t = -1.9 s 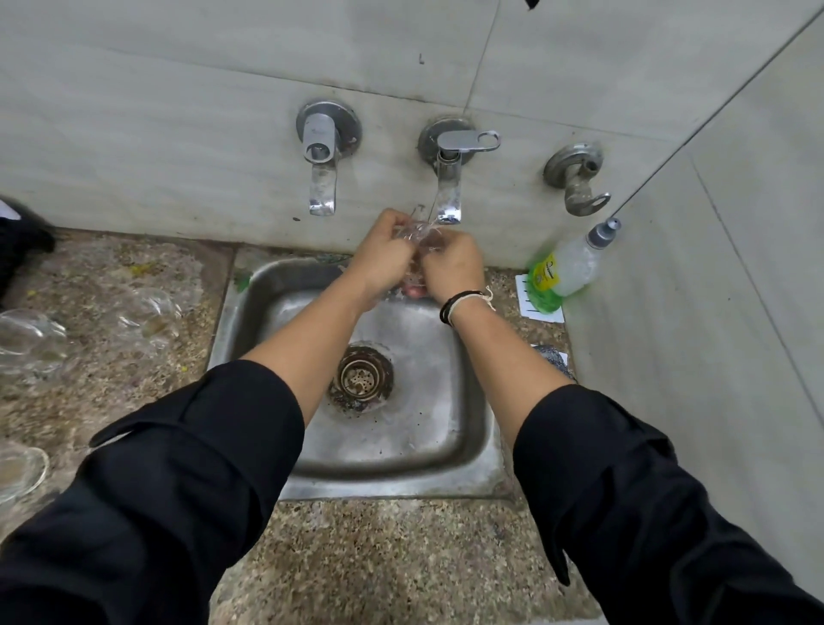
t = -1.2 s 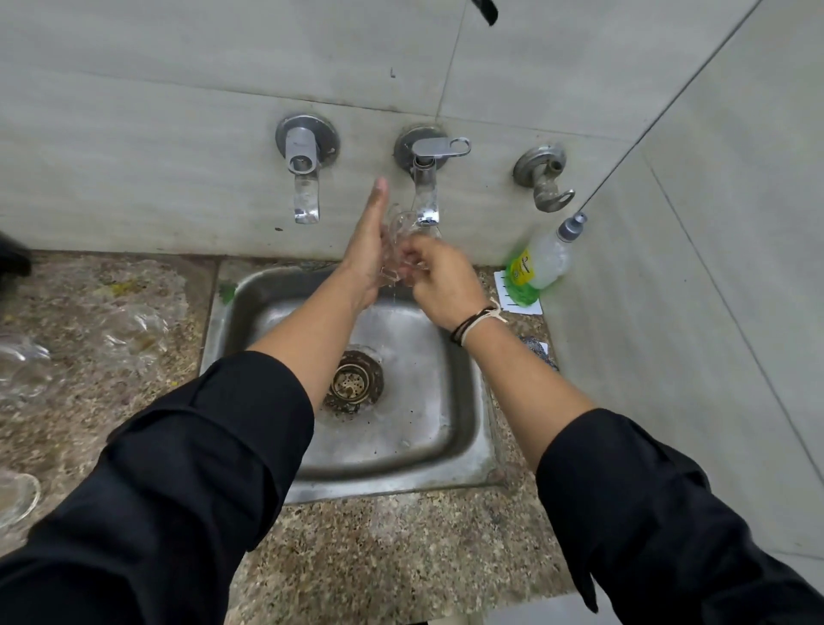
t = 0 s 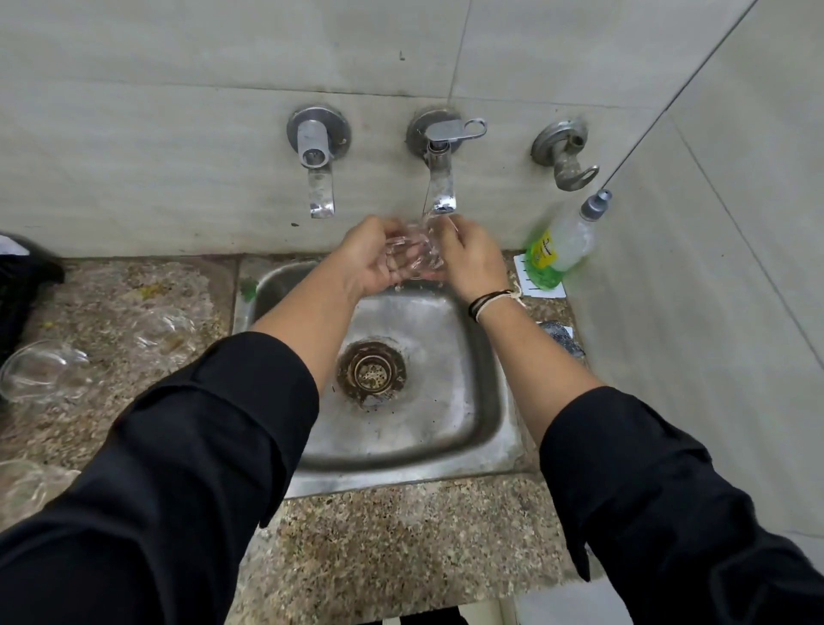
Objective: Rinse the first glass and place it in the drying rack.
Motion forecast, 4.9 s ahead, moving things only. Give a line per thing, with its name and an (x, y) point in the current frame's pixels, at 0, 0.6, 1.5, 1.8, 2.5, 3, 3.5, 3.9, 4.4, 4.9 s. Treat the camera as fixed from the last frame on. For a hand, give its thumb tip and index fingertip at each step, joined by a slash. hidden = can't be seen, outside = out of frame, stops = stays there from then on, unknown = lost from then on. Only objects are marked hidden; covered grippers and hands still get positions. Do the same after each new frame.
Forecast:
clear glass cup with handle: (415, 249) (421, 251) (421, 264) (414, 234) (415, 249) (416, 263) (414, 250) (408, 254) (398, 238) (418, 248)
left hand: (405, 233)/(419, 233) (419, 221)/(421, 240) (419, 222)/(422, 251) (432, 220)/(419, 218) (418, 276)/(419, 238) (414, 269)/(424, 248) (405, 269)/(415, 246) (398, 254)/(404, 268) (385, 224)/(420, 228) (401, 225)/(427, 235)
right hand: (435, 222)/(429, 236) (449, 226)/(441, 240) (406, 285)/(415, 247) (410, 261)/(393, 244) (418, 252)/(402, 238) (419, 255)/(436, 255) (411, 267)/(434, 248) (411, 221)/(426, 247) (407, 262)/(404, 225) (451, 167)/(463, 110)

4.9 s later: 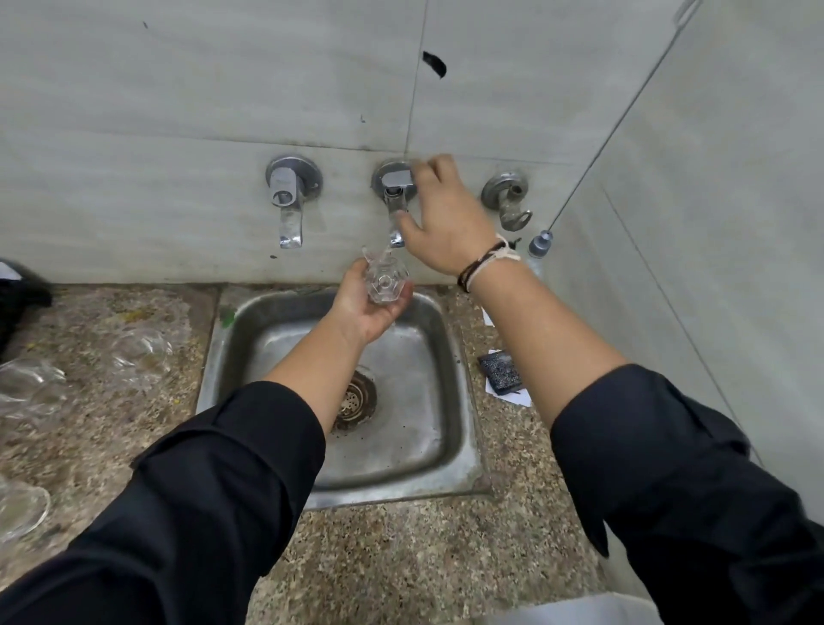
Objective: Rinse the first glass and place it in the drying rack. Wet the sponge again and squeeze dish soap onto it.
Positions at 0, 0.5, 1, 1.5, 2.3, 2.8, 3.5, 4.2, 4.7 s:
clear glass cup with handle: (384, 278) (362, 285) (347, 286) (376, 271) outside outside outside outside outside
left hand: (368, 258)/(392, 267) (354, 257)/(370, 265) (337, 257)/(350, 283) (327, 259)/(334, 281) outside unknown
right hand: (403, 207)/(414, 162) (368, 232)/(401, 211) (367, 271)/(385, 305) (402, 243)/(416, 221) outside outside outside outside (89, 228)/(106, 234)

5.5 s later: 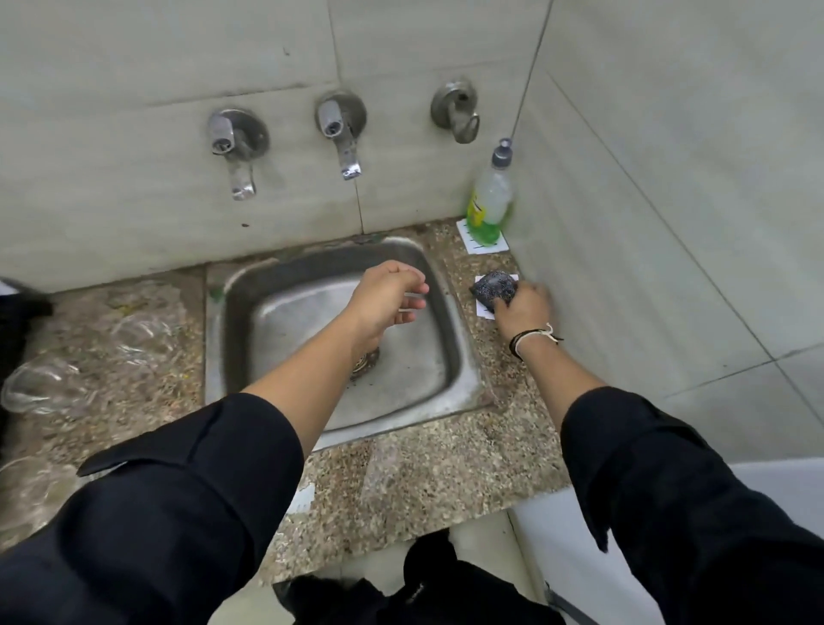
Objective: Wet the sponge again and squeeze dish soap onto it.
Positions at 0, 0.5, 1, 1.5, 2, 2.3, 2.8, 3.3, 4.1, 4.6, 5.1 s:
dark speckled sponge: (493, 289) (485, 292) (366, 236) (345, 219) (344, 210) (333, 210) (334, 207) (320, 201) (333, 191) (349, 197) (350, 186)
chrome tap lever: (331, 120) (331, 120) (333, 120) (339, 116) (359, 107) (361, 108) (359, 106) (359, 108) hidden hidden hidden
left hand: (417, 281)/(420, 280) (377, 239)/(369, 219) (317, 144)/(339, 135) (325, 136)/(337, 133) (367, 87)/(350, 99) (364, 89)/(350, 106) (362, 89)/(345, 98) (362, 89)/(345, 99) (359, 89)/(346, 100) (358, 90)/(345, 102) (348, 94)/(344, 100)
right hand: (496, 301)/(514, 294) (483, 288)/(511, 284) (373, 238)/(401, 228) (373, 227)/(386, 229) (366, 221)/(372, 222) (357, 222)/(362, 214) (350, 220)/(356, 205) (331, 210)/(339, 201) (356, 200)/(360, 196) (373, 210)/(373, 197) (377, 200)/(382, 191)

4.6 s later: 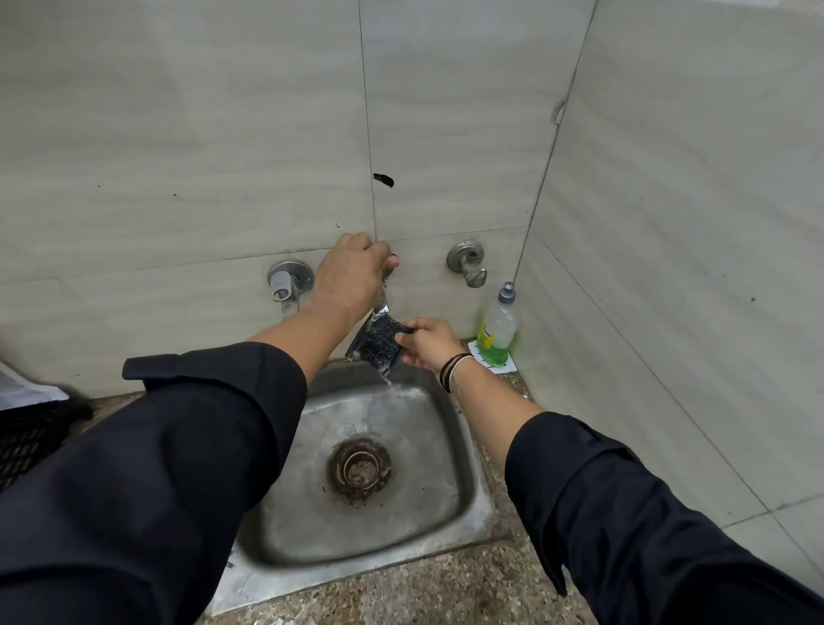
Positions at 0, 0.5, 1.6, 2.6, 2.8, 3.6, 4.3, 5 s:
dark speckled sponge: (380, 341) (382, 333) (400, 325) (430, 357) (427, 353) (387, 397) (379, 404) (369, 399)
green dish soap bottle: (497, 327) (497, 327) (497, 327) (497, 327) (499, 322) (443, 350) (462, 322) (508, 340)
left hand: (390, 255)/(379, 260) (383, 259)/(378, 259) (384, 259)/(386, 254) (426, 361)/(422, 366) (423, 356)/(419, 360) (370, 393)/(372, 399) (357, 403)/(367, 407) (346, 402)/(356, 405)
right hand: (395, 340)/(396, 329) (399, 332)/(404, 324) (413, 341)/(426, 329) (474, 347)/(483, 364) (477, 342)/(508, 337) (463, 371)/(457, 335) (479, 342)/(441, 332) (501, 349)/(527, 342)

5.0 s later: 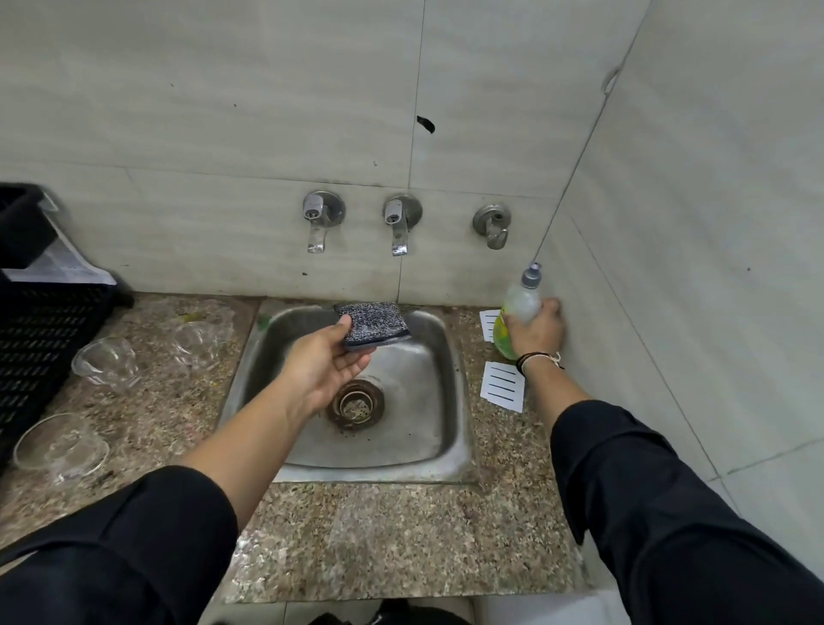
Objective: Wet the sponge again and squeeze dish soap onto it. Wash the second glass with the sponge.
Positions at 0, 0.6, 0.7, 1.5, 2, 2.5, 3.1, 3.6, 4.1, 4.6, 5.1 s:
clear glass cup with handle: (60, 448) (60, 448) (60, 448) (65, 444) (130, 397) (290, 330) (334, 360) (340, 359) (339, 351) (331, 365) (328, 364)
dark speckled sponge: (373, 323) (353, 344) (348, 352) (195, 401) (255, 398) (390, 381) (344, 370) (350, 371) (355, 358) (339, 371) (339, 368)
green dish soap bottle: (519, 313) (505, 303) stops
left hand: (352, 322)/(361, 327) (326, 353)/(340, 352) (320, 362)/(336, 362) (69, 468)/(55, 471) (114, 427)/(132, 431) (285, 366)/(274, 361) (324, 376)/(323, 393) (332, 374)/(322, 399) (339, 365)/(323, 386) (324, 378)/(316, 390) (319, 374)/(304, 387)
right hand: (507, 313)/(535, 312) (440, 334)/(444, 352) (393, 350)/(386, 362) (215, 406)/(216, 401) (273, 404)/(276, 398) (402, 396)/(408, 391) (372, 376)/(350, 355) (355, 382)/(352, 359) (367, 380)/(348, 365) (356, 401)/(335, 373) (356, 399)/(333, 368)

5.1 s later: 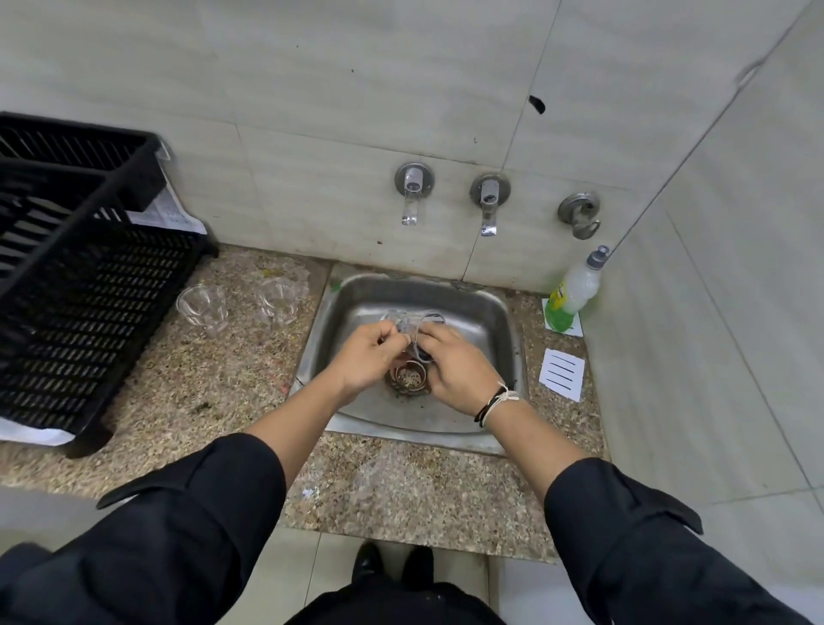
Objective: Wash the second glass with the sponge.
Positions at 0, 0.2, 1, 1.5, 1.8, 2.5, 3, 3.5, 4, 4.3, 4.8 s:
clear glass cup with handle: (412, 332) (416, 336) (442, 330) (428, 322) (399, 309) (411, 278) (413, 291) (417, 295) (402, 294) (404, 302) (415, 306)
dark speckled sponge: (422, 338) (426, 350) (457, 338) (437, 334) (415, 315) (434, 279) (405, 305) (409, 302) (405, 293) (408, 301) (413, 316)
left hand: (406, 341)/(396, 352) (406, 339)/(400, 349) (443, 344)/(428, 354) (416, 335)/(411, 342) (395, 321)/(382, 330) (396, 283)/(387, 286) (406, 269)/(405, 272) (405, 280)/(410, 284) (393, 283)/(399, 284) (388, 283)/(400, 284) (406, 295)/(415, 297)
right hand: (436, 369)/(415, 337) (417, 366)/(415, 351) (429, 358)/(438, 338) (428, 354)/(430, 336) (396, 339)/(395, 316) (411, 280)/(427, 294) (418, 333)/(404, 291) (412, 315)/(401, 306) (397, 305)/(395, 307) (406, 310)/(400, 310) (414, 320)/(411, 323)

